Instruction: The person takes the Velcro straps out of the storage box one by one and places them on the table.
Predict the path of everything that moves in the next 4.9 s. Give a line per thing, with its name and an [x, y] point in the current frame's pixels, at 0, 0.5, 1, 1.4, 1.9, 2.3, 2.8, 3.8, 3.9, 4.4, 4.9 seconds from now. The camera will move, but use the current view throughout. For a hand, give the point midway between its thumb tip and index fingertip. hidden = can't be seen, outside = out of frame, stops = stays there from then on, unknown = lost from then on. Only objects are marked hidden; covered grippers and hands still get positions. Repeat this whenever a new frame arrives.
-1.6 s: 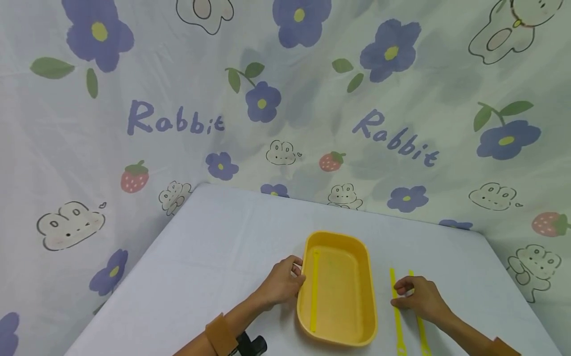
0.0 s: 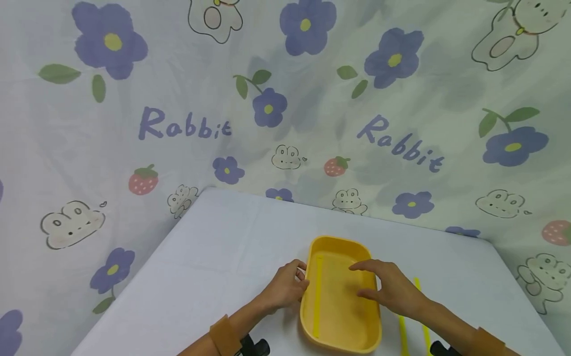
yellow Velcro strap: [318, 298] [318, 298] [318, 298] [317, 297] [322, 299] [330, 304] [339, 309] [340, 301] [340, 301] [344, 287] [352, 286]
right hand: [345, 283] [328, 299] [312, 308] [306, 318] [311, 320] [312, 325] [317, 327] [320, 311] [320, 310] [322, 293] [338, 266]

